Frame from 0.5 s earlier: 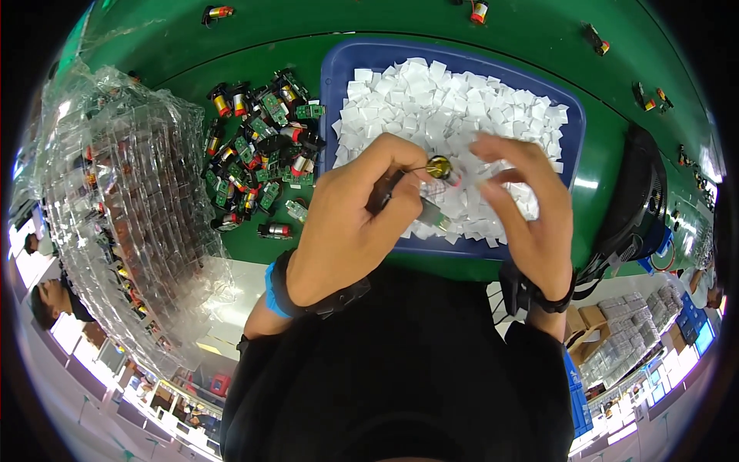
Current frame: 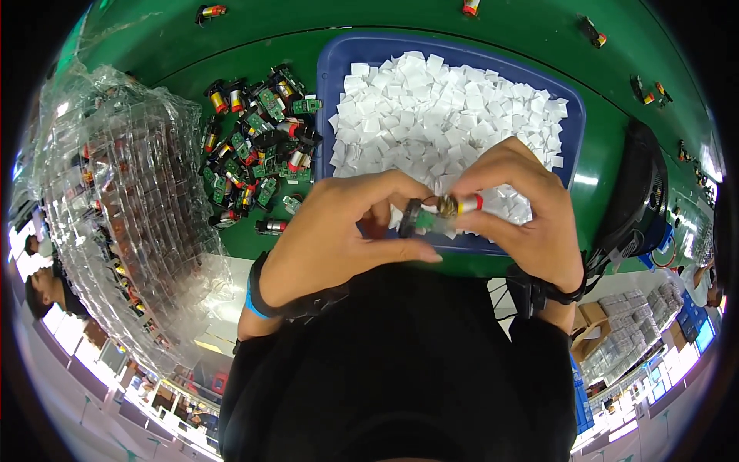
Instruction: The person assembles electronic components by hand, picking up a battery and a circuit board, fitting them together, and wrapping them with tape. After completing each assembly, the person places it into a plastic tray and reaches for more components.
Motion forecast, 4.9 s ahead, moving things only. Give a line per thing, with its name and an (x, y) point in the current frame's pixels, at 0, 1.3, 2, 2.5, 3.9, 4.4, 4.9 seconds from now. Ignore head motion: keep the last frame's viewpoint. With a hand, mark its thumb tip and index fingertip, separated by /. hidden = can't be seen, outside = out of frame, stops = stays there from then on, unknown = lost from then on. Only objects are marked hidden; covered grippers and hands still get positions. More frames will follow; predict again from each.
battery and circuit board assembly: (441, 211) (427, 188) (430, 185) (443, 204) (430, 178) (413, 161) (437, 164)
left hand: (432, 250)/(423, 202) (429, 221)/(441, 173) (420, 210)/(423, 158) (433, 224)/(432, 175) (422, 191)/(431, 156) (411, 173)/(413, 140) (420, 182)/(423, 176)
right hand: (462, 219)/(462, 179) (465, 209)/(463, 194) (443, 215)/(464, 186) (456, 200)/(466, 235) (454, 227)/(476, 194) (447, 204)/(447, 159) (445, 209)/(457, 182)

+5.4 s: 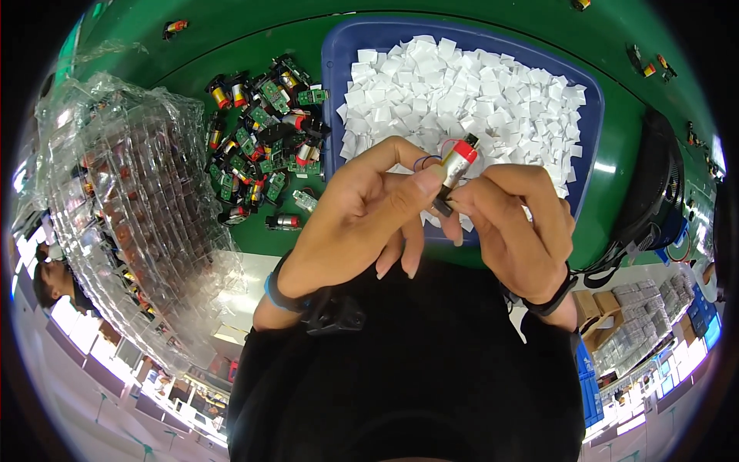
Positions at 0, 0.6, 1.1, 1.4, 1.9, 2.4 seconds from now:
battery and circuit board assembly: (455, 170) outside (206, 8) stops
battery and circuit board assembly: hidden outside outside (447, 127) (450, 166) (460, 169)
small white tape square: hidden hidden hidden (475, 153) (476, 194) (480, 180)
left hand: (432, 177)/(437, 181) outside/(203, 13) outside (445, 168)/(439, 108) (448, 190)/(447, 168) (452, 201)/(445, 170)
right hand: (461, 197)/(467, 180) (471, 208)/(467, 197) (497, 178)/(509, 139) (474, 175)/(471, 143) (483, 203)/(488, 185) (506, 166)/(523, 144)

